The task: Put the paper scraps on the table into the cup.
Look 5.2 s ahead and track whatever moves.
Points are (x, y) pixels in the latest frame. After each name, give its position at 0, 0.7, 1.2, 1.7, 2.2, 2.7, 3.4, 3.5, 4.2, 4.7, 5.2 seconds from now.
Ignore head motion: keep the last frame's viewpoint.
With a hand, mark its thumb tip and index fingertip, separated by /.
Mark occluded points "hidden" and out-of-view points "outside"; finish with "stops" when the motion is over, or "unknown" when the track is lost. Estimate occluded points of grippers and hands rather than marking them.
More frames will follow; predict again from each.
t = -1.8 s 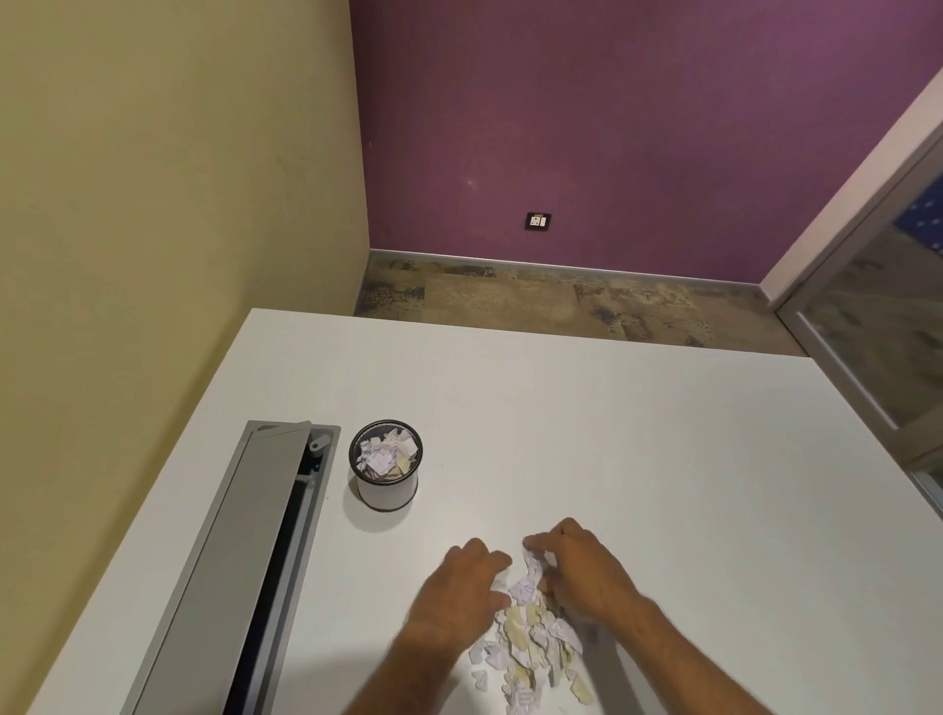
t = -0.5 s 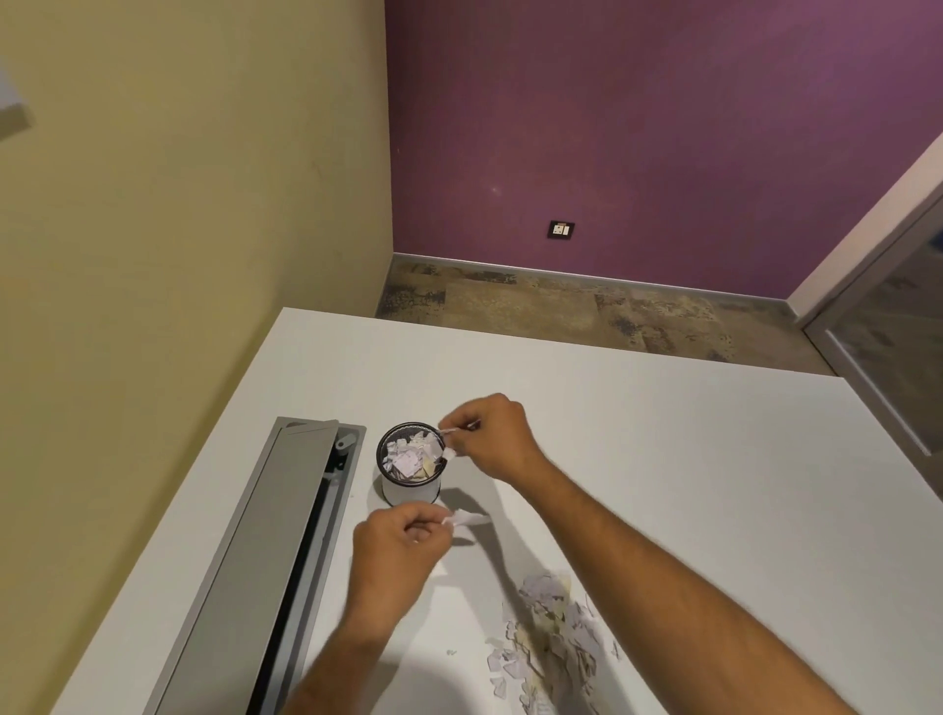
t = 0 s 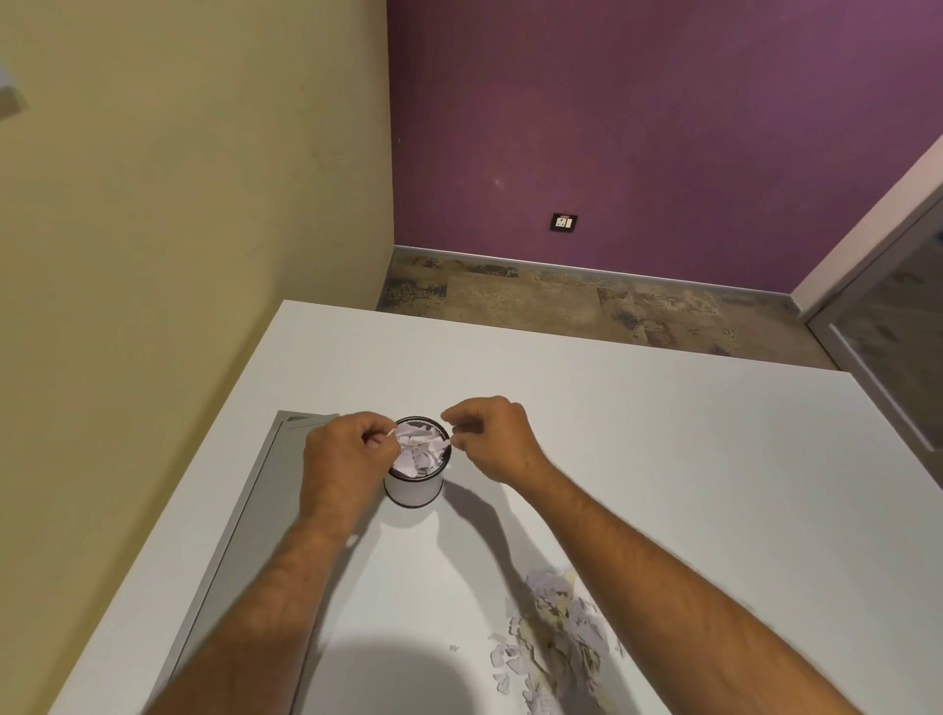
bunch of white paper scraps: hidden hidden (601, 591) (596, 570) (466, 438) (420, 434) hidden hidden hidden hidden hidden
bunch of white paper scraps: hidden hidden hidden (529, 566) (472, 528) (393, 436) hidden hidden hidden hidden hidden
bunch of white paper scraps: hidden hidden hidden hidden hidden hidden hidden hidden (539, 576) (544, 562) (455, 432)
bunch of white paper scraps: hidden hidden hidden hidden hidden hidden hidden hidden (513, 615) (500, 612) (469, 593)
left hand: (388, 441)/(396, 430) (532, 517)/(533, 498) (555, 574)/(551, 563) (522, 563)/(533, 560) (470, 537)/(472, 529) (391, 445)/(392, 437) (452, 452)/(455, 445) (492, 495)/(496, 479) (519, 637)/(522, 595) (501, 613)/(513, 602) (465, 604)/(480, 599)
right hand: (465, 440)/(452, 421) (616, 580)/(613, 570) (599, 596)/(603, 583) (592, 585)/(588, 573) (460, 446)/(462, 436) (425, 443)/(416, 425) (567, 538)/(566, 521) (564, 562)/(564, 540) (547, 585)/(529, 576) (555, 575)/(545, 571) (456, 439)/(456, 428)

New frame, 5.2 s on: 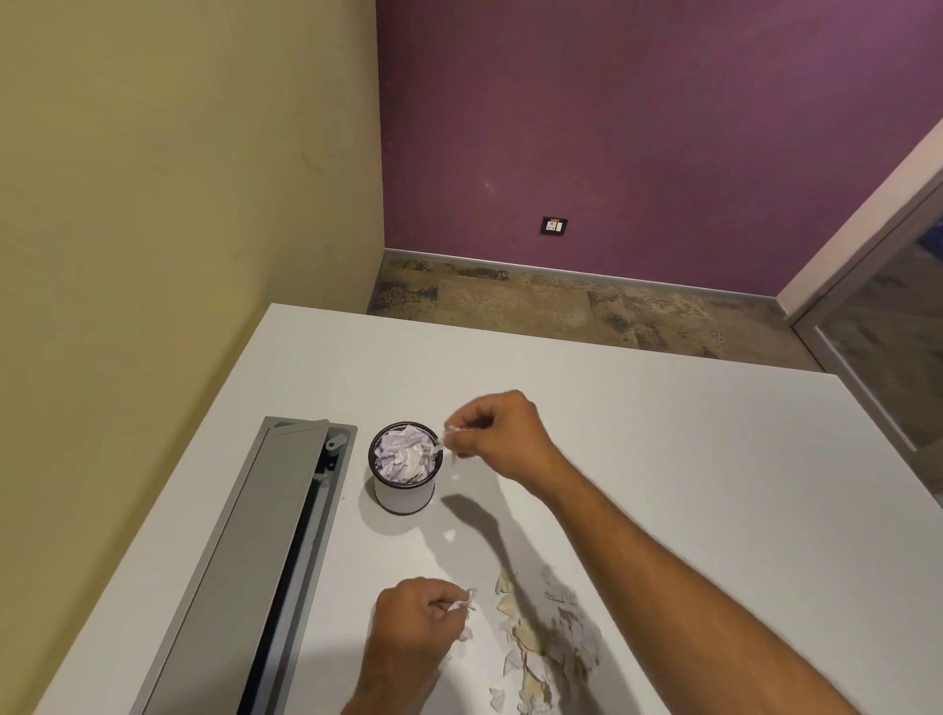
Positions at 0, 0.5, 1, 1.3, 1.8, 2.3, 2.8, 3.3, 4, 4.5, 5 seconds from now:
bunch of white paper scraps: (446, 438) (404, 451) hidden hidden hidden hidden hidden hidden hidden hidden hidden
bunch of white paper scraps: (461, 603) (405, 514) (412, 449) hidden hidden hidden hidden hidden hidden hidden hidden
bunch of white paper scraps: hidden hidden hidden hidden hidden (552, 596) (550, 582) (408, 445) hidden hidden hidden
bunch of cream paper scraps: hidden hidden hidden hidden hidden (523, 625) (494, 620) (432, 620) (340, 670) (373, 511) (422, 456)
left hand: (458, 614)/(472, 608) (411, 520)/(415, 505) (407, 445)/(408, 442) (418, 466)/(419, 459) (508, 638)/(533, 570) (503, 646)/(495, 644) (479, 607)/(491, 596) (412, 625)/(432, 613) (329, 688)/(341, 669) (357, 520)/(371, 498) (400, 453)/(418, 442)
right hand: (448, 445)/(447, 434) (408, 462)/(398, 435) (535, 487)/(516, 468) (600, 527)/(589, 512) (578, 630)/(555, 582) (564, 614)/(557, 618) (568, 584)/(557, 596) (421, 451)/(417, 453) (407, 453)/(404, 452) (413, 461)/(407, 462) (516, 504)/(495, 498)

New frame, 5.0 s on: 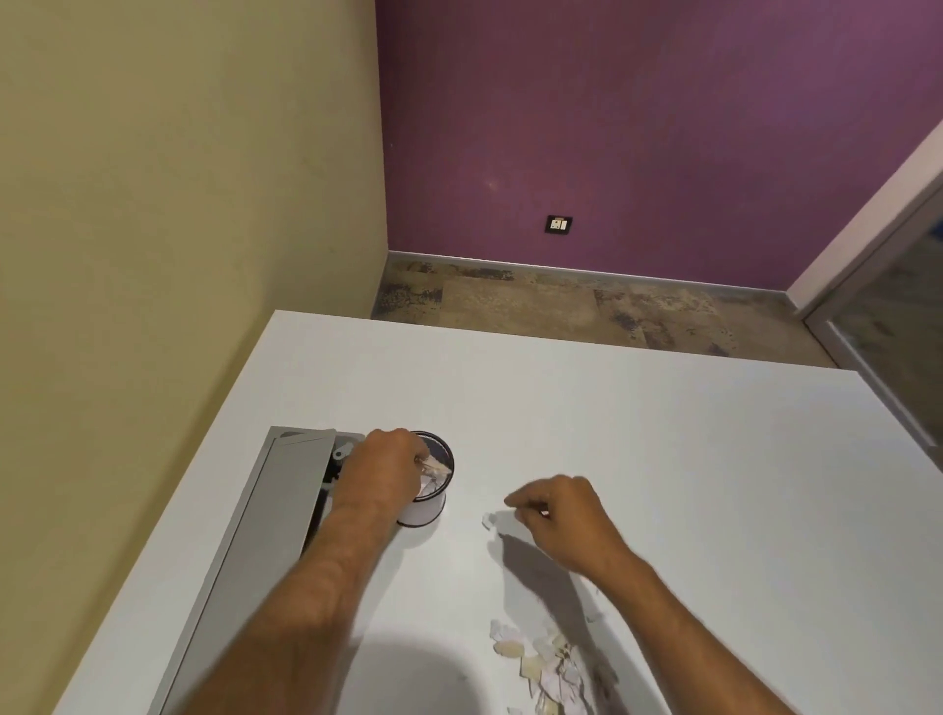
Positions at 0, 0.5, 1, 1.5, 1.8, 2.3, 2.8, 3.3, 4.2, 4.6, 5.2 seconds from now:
bunch of white and cream paper scraps: hidden hidden (572, 638) (570, 581) (485, 475) (416, 465) hidden hidden hidden hidden hidden
bunch of white and cream paper scraps: hidden hidden (543, 651) (520, 666) (494, 657) (416, 539) (421, 459) hidden hidden hidden hidden
bunch of white paper scraps: hidden hidden hidden hidden hidden hidden hidden (543, 586) (519, 599) (517, 577) (426, 449)
left hand: (409, 463)/(427, 452) (502, 549)/(507, 514) (556, 699)/(543, 641) (525, 678)/(528, 622) (494, 669)/(500, 652) (412, 549)/(411, 524) (403, 462)/(414, 431) (507, 639)/(486, 575) outside/(526, 712) outside/(518, 689) (433, 555)/(437, 546)
right hand: (531, 514)/(509, 508) (589, 635)/(583, 602) (593, 655)/(573, 653) (583, 575)/(583, 568) (490, 470)/(490, 462) (444, 457)/(420, 443) (547, 515)/(524, 497) (555, 608)/(571, 565) (529, 603)/(514, 602) (521, 589)/(519, 585) (432, 465)/(421, 455)

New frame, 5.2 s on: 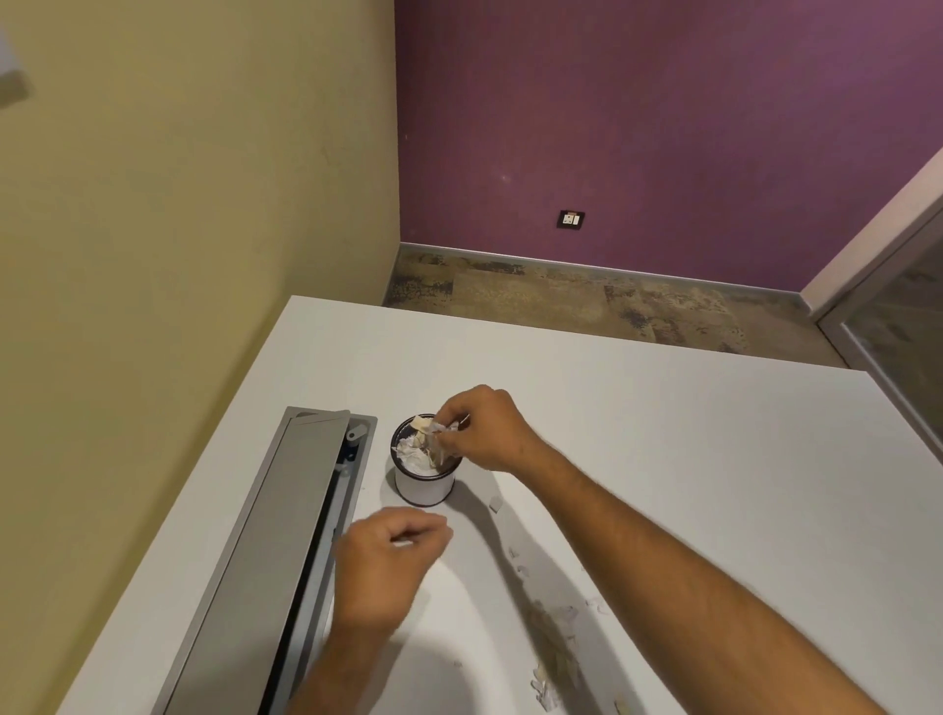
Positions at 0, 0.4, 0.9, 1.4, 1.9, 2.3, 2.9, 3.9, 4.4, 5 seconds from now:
bunch of cream paper scraps: hidden hidden (555, 633) (547, 616) (552, 614) (513, 499) (434, 435) (437, 432) hidden hidden
left hand: (443, 529)/(447, 521) (433, 441)/(433, 429) (492, 488)/(486, 474) outside/(573, 696) (522, 663)/(521, 654) (490, 600)/(487, 594) (417, 419)/(418, 416) outside/(586, 698) outside (506, 712)/outside
right hand: (443, 446)/(433, 436) (475, 440)/(450, 421) (557, 547)/(547, 530) (554, 635)/(547, 599) (559, 625)/(556, 609) (513, 510)/(520, 497) (435, 448)/(436, 420) (565, 646)/(574, 561) (545, 645)/(518, 588) (536, 633)/(525, 632)

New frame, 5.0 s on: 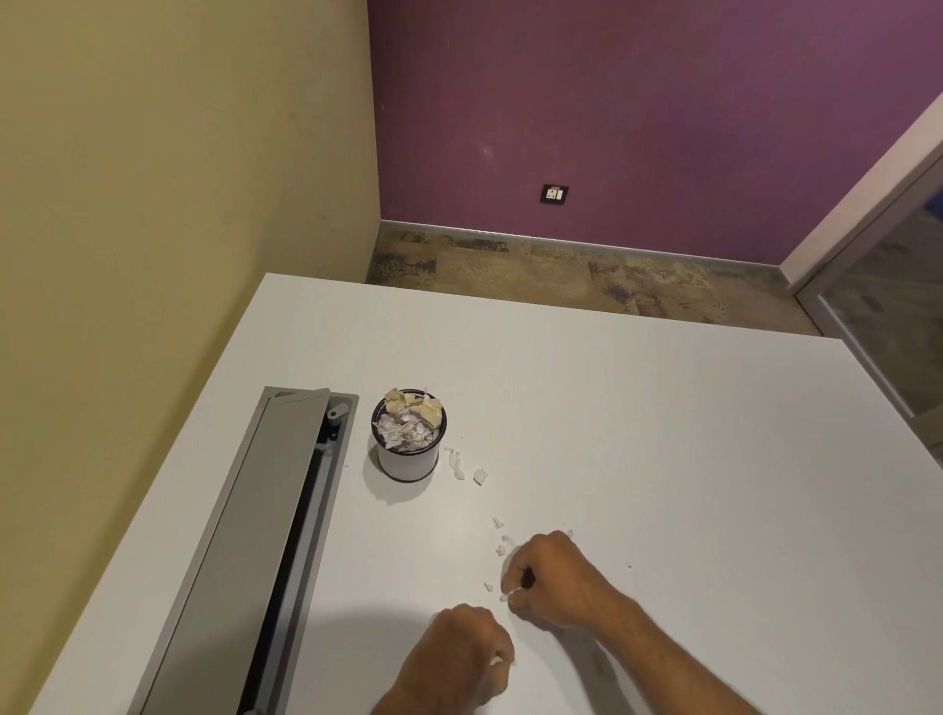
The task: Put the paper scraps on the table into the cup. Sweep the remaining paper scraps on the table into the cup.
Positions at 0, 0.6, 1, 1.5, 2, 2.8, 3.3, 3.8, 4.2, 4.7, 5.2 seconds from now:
bunch of white paper scraps: (510, 593) (420, 401) (439, 397) (471, 397) (447, 386) (408, 404) hidden hidden hidden hidden hidden
small pile of paper scraps: hidden hidden hidden hidden hidden hidden hidden hidden (482, 580) (453, 599) (499, 603)
left hand: (492, 674)/(502, 677) (392, 440)/(397, 431) (414, 419)/(422, 418) (414, 416)/(416, 408) (412, 422)/(422, 414) (380, 396)/(397, 364) (398, 496)/(364, 450) (456, 625)/(409, 542) (416, 521)/(347, 456) (444, 623)/(398, 521) (496, 695)/(457, 596)
right hand: (520, 599)/(509, 598) (420, 411)/(417, 403) (445, 401)/(443, 397) (471, 404)/(474, 400) (448, 394)/(452, 387) (422, 403)/(412, 401) (452, 494)/(450, 441) (445, 633)/(456, 535) (501, 580)/(536, 498) (448, 677)/(470, 583) (582, 661)/(604, 621)

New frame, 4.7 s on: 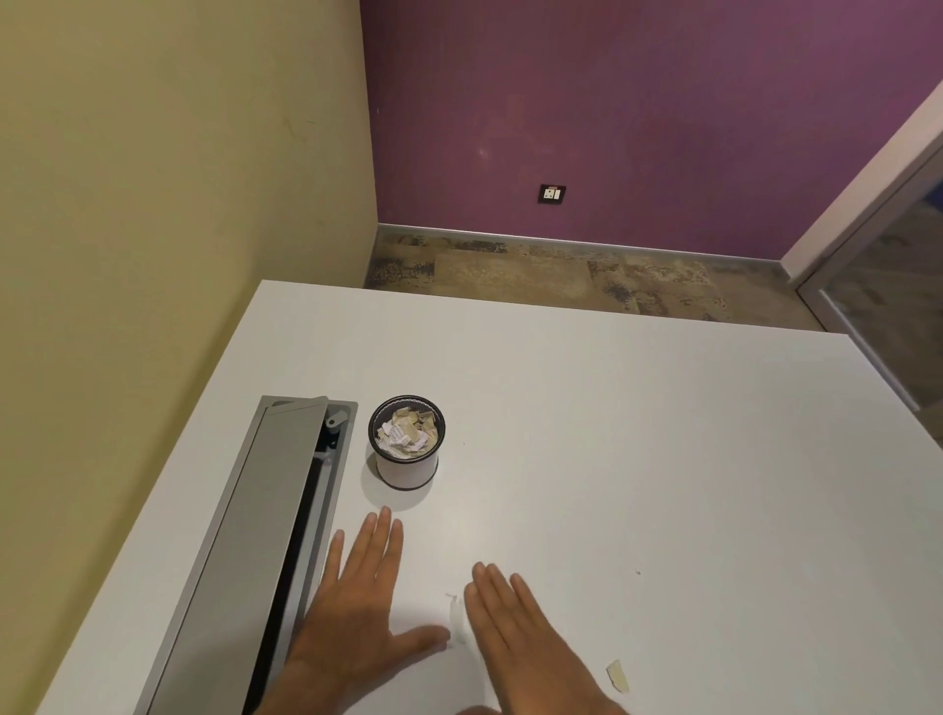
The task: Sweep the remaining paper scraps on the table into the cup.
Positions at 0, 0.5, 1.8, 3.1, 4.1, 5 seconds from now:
small pile of paper scraps: (458, 616) (506, 620) (506, 620) hidden (495, 580) (386, 426)
left hand: (449, 638)/(400, 532) (505, 712)/(463, 607) (457, 685)/(400, 582) (459, 712)/(400, 557) (454, 710)/(401, 556) (463, 699)/(405, 581)
right hand: (455, 693)/(475, 594) (593, 673)/(614, 630) (492, 644)/(566, 548) (514, 636)/(521, 607) (507, 555)/(502, 552) (425, 426)/(406, 414)

